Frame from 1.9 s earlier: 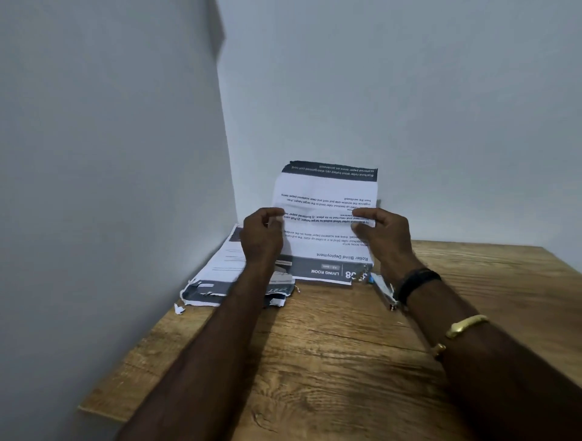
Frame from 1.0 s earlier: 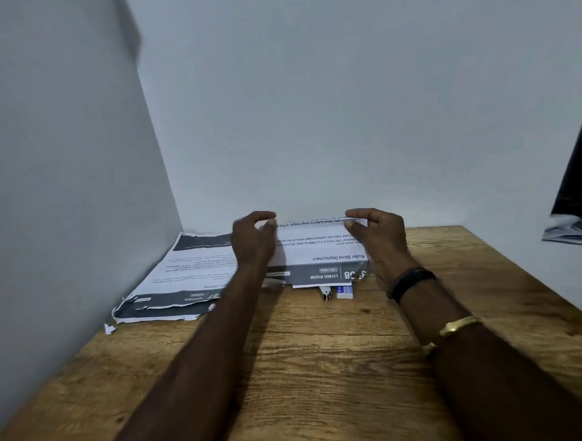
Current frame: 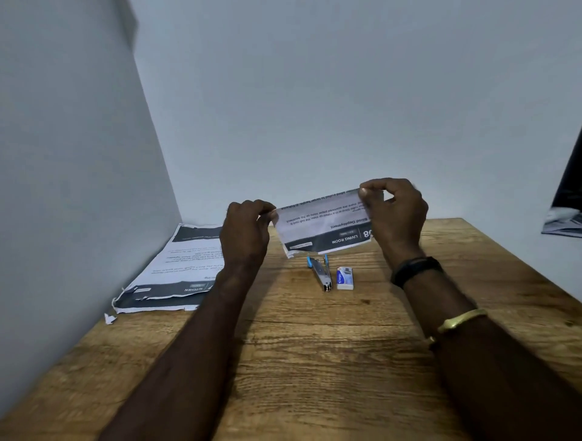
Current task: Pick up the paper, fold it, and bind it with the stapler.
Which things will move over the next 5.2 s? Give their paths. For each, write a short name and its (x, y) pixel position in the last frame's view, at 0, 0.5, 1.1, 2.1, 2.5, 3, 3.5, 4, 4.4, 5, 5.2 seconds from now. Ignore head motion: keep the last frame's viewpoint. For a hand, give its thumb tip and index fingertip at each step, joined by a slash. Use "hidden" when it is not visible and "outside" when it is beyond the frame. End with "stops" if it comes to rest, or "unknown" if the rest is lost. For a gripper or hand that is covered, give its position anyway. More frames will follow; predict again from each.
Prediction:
printed paper sheet (Living Room): (323, 223) (305, 216) (295, 230) (316, 241) (324, 248) (328, 253) (329, 251) (308, 213) (300, 209) (327, 216) (348, 215)
silver and blue stapler: (320, 273) (320, 273) (318, 269) (327, 195) (305, 195) (306, 199) (304, 198) (311, 254) (309, 277) (311, 271) (311, 271)
left hand: (268, 210)/(271, 209) (267, 225)/(267, 222) (261, 235)/(255, 213) (286, 237)/(277, 211) (289, 237)/(281, 214) (294, 236)/(284, 216) (292, 236)/(280, 221) (272, 226)/(263, 210) (273, 226)/(259, 210) (296, 231)/(290, 218) (328, 231)/(314, 222)
right hand: (366, 188)/(366, 186) (346, 212)/(344, 209) (306, 276)/(335, 256) (324, 191)/(325, 189) (300, 207)/(300, 191) (303, 210)/(299, 205) (299, 209)/(299, 198) (306, 262)/(320, 259) (299, 279)/(321, 269) (365, 223)/(382, 206) (392, 222)/(403, 204)

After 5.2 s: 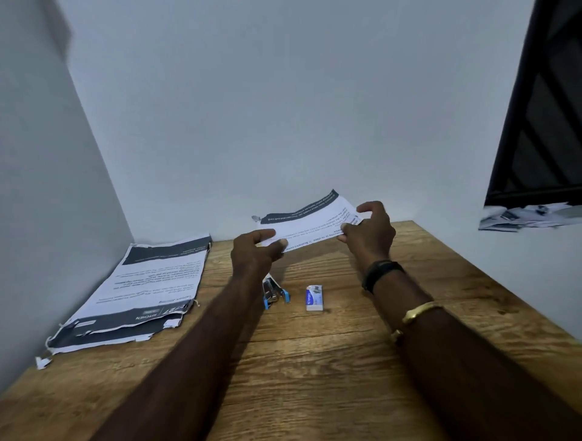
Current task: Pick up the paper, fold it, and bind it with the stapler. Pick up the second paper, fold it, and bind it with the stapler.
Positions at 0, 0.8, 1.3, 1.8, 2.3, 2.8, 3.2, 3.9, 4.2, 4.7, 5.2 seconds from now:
printed paper sheet (Living Room): (309, 224) (353, 236) (352, 237) (370, 235) stops
printed paper sheet (2727 Kitchen): (145, 286) (145, 286) (145, 286) (145, 286) (145, 286) (145, 286) (164, 274) (178, 261) (220, 259) (263, 255) (269, 253)
left hand: (287, 243)/(274, 235) (336, 243)/(327, 235) (335, 250)/(337, 245) (309, 209)/(311, 209) (200, 245)/(197, 246) (161, 280)/(163, 265) (154, 282)/(160, 264) (154, 246)/(154, 240) (179, 234)/(171, 225) (230, 225)/(232, 220) (243, 219)/(246, 221)
right hand: (347, 230)/(357, 212) (389, 236)/(389, 234) (387, 237)/(390, 232) (319, 204)/(319, 199) (218, 242)/(216, 239) (200, 266)/(208, 261) (196, 259)/(202, 259) (220, 233)/(204, 228) (262, 220)/(251, 211) (294, 222)/(290, 218) (298, 212)/(294, 209)

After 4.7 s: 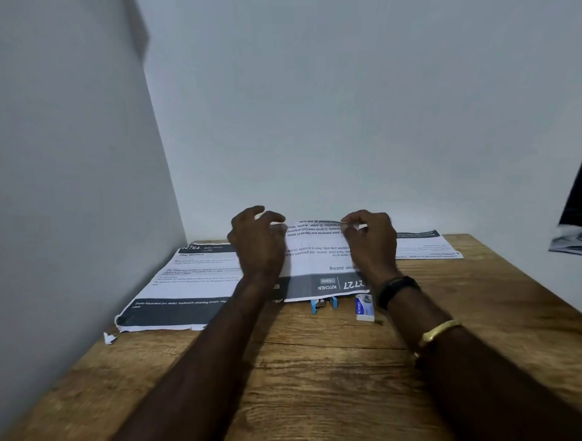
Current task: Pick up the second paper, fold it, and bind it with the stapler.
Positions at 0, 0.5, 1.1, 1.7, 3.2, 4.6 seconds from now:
printed paper sheet (2727 Kitchen): (316, 258) (321, 257) (320, 212) (309, 246) (334, 275) (339, 281)
silver and blue stapler: (323, 304) (323, 304) (323, 304) (323, 304) (346, 218) (336, 221)
left hand: (283, 225)/(285, 220) (295, 220)/(297, 222) (251, 211)/(262, 219) (273, 264)/(273, 240) (296, 266)/(311, 240) (303, 266)/(321, 237)
right hand: (346, 226)/(343, 223) (352, 217)/(349, 213) (368, 204)/(365, 199) (344, 252)/(350, 266) (341, 230)/(342, 213) (333, 231)/(331, 222)

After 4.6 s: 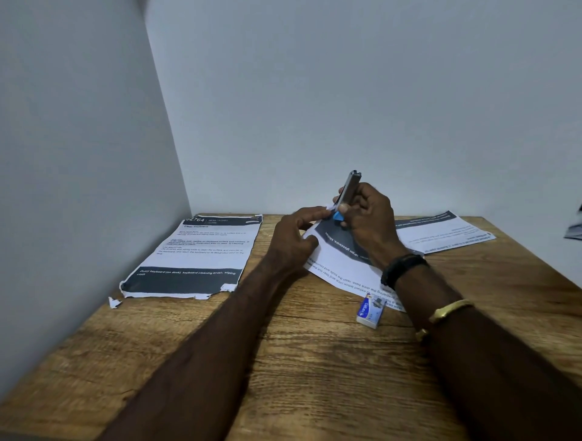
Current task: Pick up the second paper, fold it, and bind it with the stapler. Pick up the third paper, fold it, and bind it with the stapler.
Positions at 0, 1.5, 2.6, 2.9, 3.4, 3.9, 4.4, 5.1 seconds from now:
printed paper sheet (2727 Kitchen): (344, 259) (305, 210) (417, 222) (424, 229) (414, 227) (416, 226) (435, 227) (435, 227)
silver and blue stapler: (346, 195) (326, 270) stops
left hand: (310, 240)/(330, 212) (290, 217)/(282, 195) (401, 238)/(386, 218) (434, 248)/(407, 228) (405, 246)/(401, 237) (412, 231)/(404, 223) (355, 181)/(355, 188) (223, 239)/(223, 230)
right hand: (342, 207)/(341, 197) (318, 243)/(335, 247) (467, 230)/(466, 217) (480, 233)/(477, 232) (455, 236)/(471, 230) (460, 224)/(465, 219) (369, 190)/(371, 183) (249, 247)/(250, 240)

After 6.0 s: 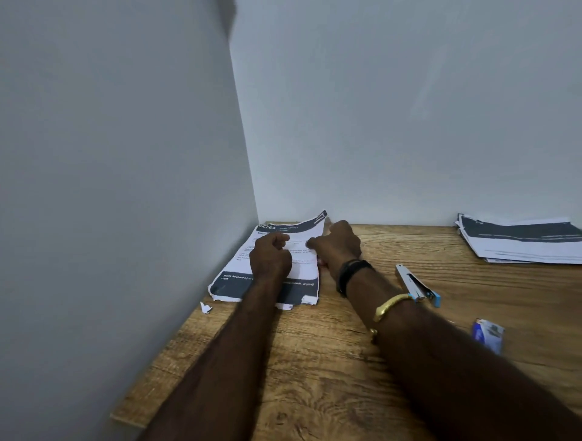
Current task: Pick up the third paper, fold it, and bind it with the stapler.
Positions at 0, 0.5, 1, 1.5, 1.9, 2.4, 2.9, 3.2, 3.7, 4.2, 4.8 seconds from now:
printed paper sheet (2764 Clean Keyboard): (296, 257) (334, 236) (403, 244) (406, 256) (402, 218) (387, 244) (386, 246) (387, 246) (401, 262) (410, 275) (410, 281)
silver and blue stapler: (416, 286) (416, 286) (416, 286) (416, 286) (416, 286) (416, 286) (414, 290) (410, 281) (393, 206) (386, 210) (385, 215)
left hand: (278, 257)/(287, 239) (299, 232)/(298, 225) (350, 237)/(348, 230) (347, 228)/(345, 215) (332, 200)/(336, 198) (344, 248)/(337, 220) (343, 249)/(336, 219) (342, 249)/(336, 220) (368, 251)/(355, 219) (369, 241)/(370, 231) (375, 239)/(372, 233)
right hand: (308, 244)/(327, 229) (367, 225)/(383, 203) (441, 228)/(451, 220) (442, 230)/(435, 217) (448, 204)/(444, 200) (431, 251)/(433, 262) (405, 301)/(427, 286) (410, 274)/(415, 286) (390, 222)/(388, 211) (388, 227)/(385, 211) (387, 233)/(384, 219)

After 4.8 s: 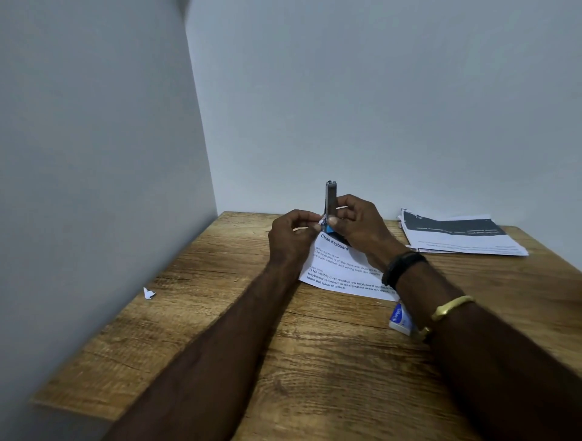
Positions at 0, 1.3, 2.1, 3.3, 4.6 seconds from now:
printed paper sheet (2764 Clean Keyboard): (344, 266) (324, 210) (357, 213) (464, 232) (481, 242)
silver and blue stapler: (330, 206) (346, 270) (351, 271) stops
left hand: (320, 228)/(318, 222) (293, 226)/(274, 202) (315, 236)/(303, 210) (414, 241)/(413, 225) (373, 251)/(366, 251)
right hand: (330, 223)/(329, 210) (335, 274)/(352, 263) (431, 187)/(430, 193) (514, 244)/(512, 241) (389, 272)/(404, 266)

